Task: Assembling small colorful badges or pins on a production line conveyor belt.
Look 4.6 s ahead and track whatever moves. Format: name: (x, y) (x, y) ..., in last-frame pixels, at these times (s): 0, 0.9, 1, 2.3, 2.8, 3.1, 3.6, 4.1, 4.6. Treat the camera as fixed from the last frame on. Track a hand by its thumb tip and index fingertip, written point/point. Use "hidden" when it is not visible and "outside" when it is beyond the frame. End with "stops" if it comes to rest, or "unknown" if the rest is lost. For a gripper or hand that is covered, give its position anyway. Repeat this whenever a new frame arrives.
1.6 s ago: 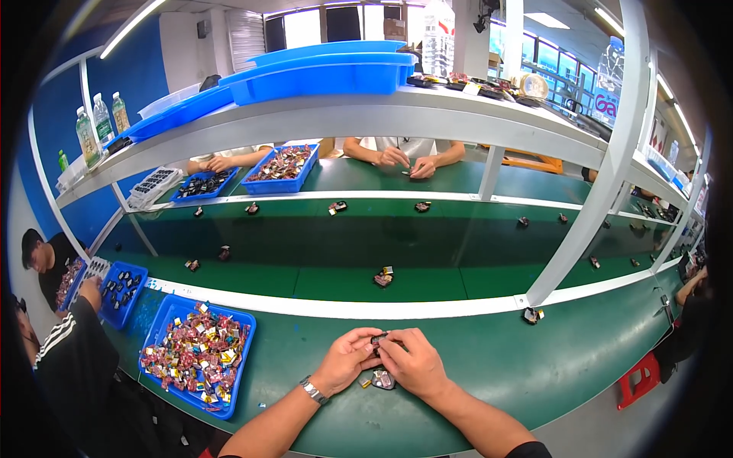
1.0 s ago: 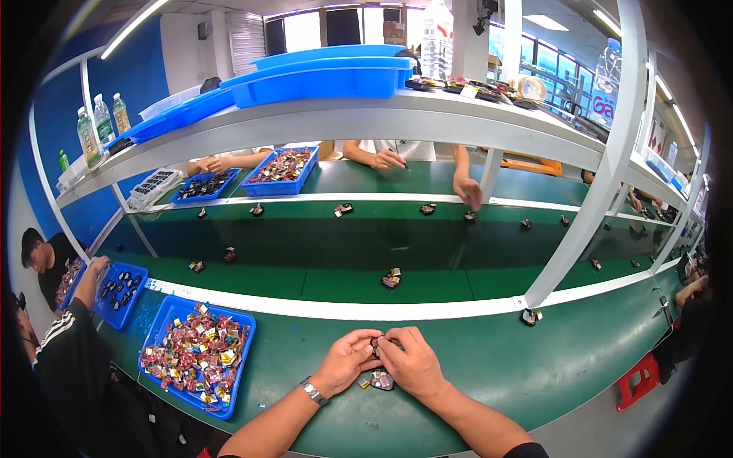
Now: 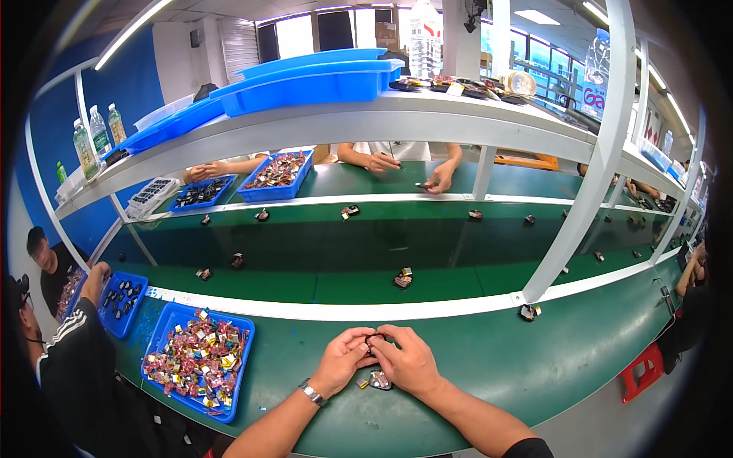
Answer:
black casing with red circuit board: (373, 341) (376, 342) (377, 342) (509, 312) stops
black casing with red circuit board: (403, 278) (403, 278) (403, 278) (427, 287) (375, 357) (381, 354) (376, 359) (379, 366) (381, 359)
left hand: (366, 345)/(372, 332) (368, 348)/(373, 334) (365, 350)/(369, 333) (352, 336)/(358, 331) (368, 348)/(380, 340) (370, 349)/(379, 336) (376, 361)/(387, 345) stops
right hand: (379, 350)/(375, 340) (382, 351)/(382, 343) (379, 351)/(379, 345) (412, 295)/(425, 278) (388, 368)/(381, 345) (386, 365)/(383, 353) (384, 372)/(381, 365) (390, 375)/(387, 369) (388, 360)/(388, 355)

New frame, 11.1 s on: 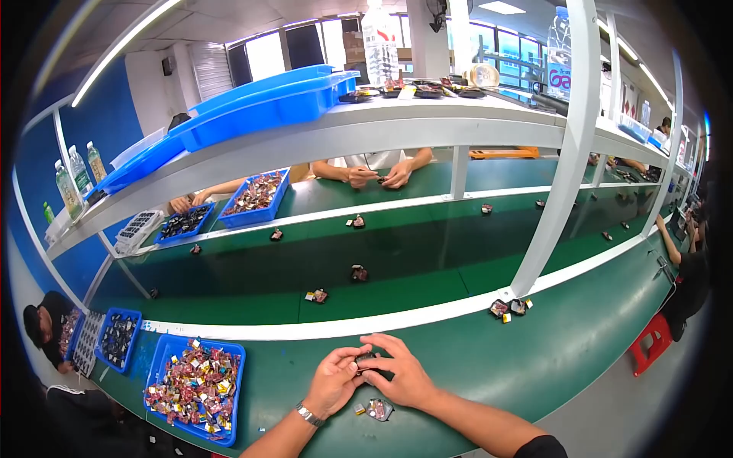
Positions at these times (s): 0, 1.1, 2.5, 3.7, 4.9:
black casing with red circuit board: (366, 362) (362, 359) (487, 300) hidden hidden
left hand: (355, 364)/(356, 350) (354, 359)/(358, 346) (349, 354)/(354, 347) (359, 348)/(367, 344) (361, 354)/(368, 351)
right hand: (367, 374)/(361, 364) (372, 368)/(369, 360) (485, 306)/(488, 294) (483, 306)/(485, 312) (430, 83)/(429, 76)

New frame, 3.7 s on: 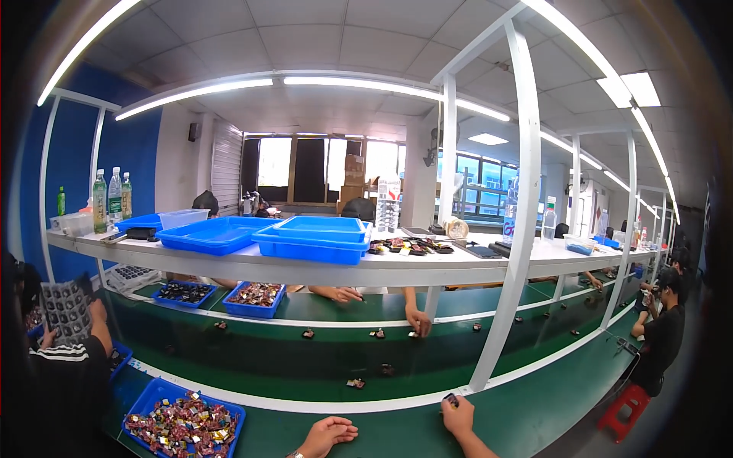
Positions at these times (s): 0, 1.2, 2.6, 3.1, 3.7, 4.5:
black casing with dark red circuit board: (386, 370) (386, 370) (347, 419) stops
black casing with red board and yellow battery: (356, 384) (356, 384) (390, 381) (371, 439) stops
right hand: (447, 400)/(449, 405) (420, 246)/(420, 242) (387, 390)/(398, 369) (379, 450)/(365, 429) (352, 432)/(349, 424) (346, 432)/(345, 427)

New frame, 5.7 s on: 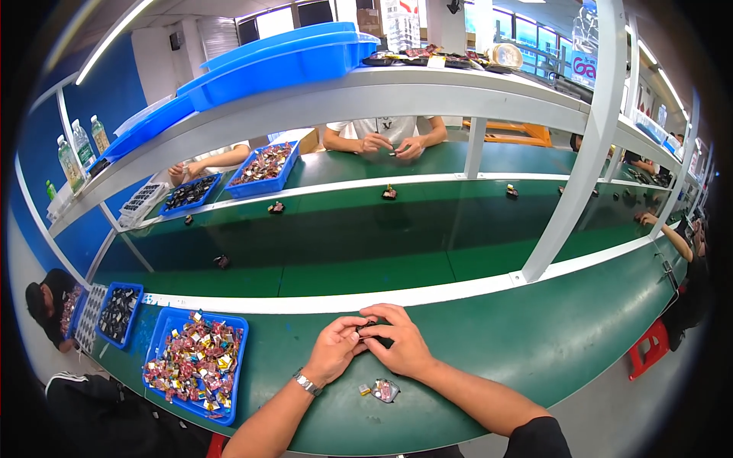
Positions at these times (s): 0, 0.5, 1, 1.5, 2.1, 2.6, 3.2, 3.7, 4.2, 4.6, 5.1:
black casing with dark red circuit board: (368, 331) (368, 331) (367, 331) (385, 335) (380, 326) (375, 328) (368, 331) hidden hidden hidden (385, 307)
left hand: (358, 332)/(364, 321) (356, 330)/(363, 317) (362, 330)/(367, 317) (346, 324)/(352, 312) (371, 325)/(377, 314) (347, 324)/(353, 310) (356, 332)/(363, 319) (341, 325)/(344, 313) (342, 319)/(346, 307) (341, 318)/(347, 308) (357, 329)/(355, 309)
right hand: (369, 340)/(364, 332) (376, 335)/(370, 327) (378, 339)/(373, 329) (362, 340)/(360, 330) (383, 340)/(377, 329) (360, 336)/(361, 329) (374, 341)/(371, 330) (348, 335)/(352, 333) (344, 326)/(353, 328) (347, 336)/(352, 328) (387, 305)/(388, 294)

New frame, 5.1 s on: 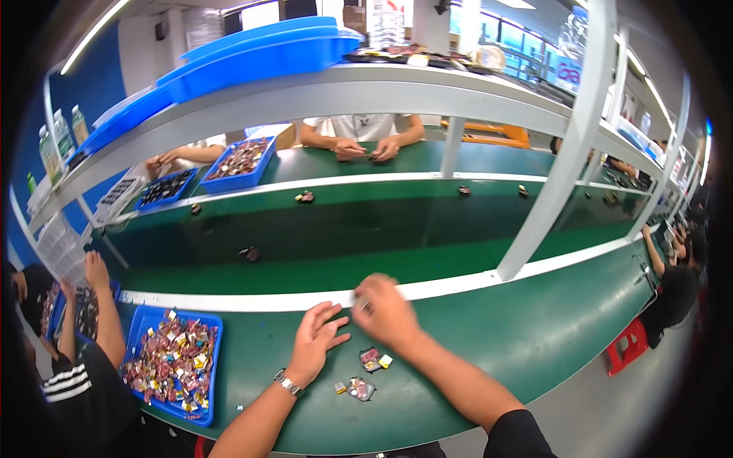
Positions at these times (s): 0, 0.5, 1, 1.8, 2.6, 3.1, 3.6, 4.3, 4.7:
black casing with dark red circuit board: (362, 303) (398, 257) stops
black casing with red board and yellow battery: (371, 360) (371, 360) (350, 326) (344, 328) stops
left hand: (334, 326)/(332, 305) (340, 327)/(346, 316) (337, 324)/(350, 316) (336, 328)/(346, 315) (339, 331)/(347, 319) (336, 328)/(343, 319) stops
right hand: (364, 301)/(364, 290) (383, 348)/(382, 321) (354, 342)/(346, 312) (356, 337)/(353, 330) (352, 340)/(350, 334) (347, 338)/(343, 330) (345, 337)/(339, 329) (345, 339)/(339, 328) (351, 334)/(347, 327)

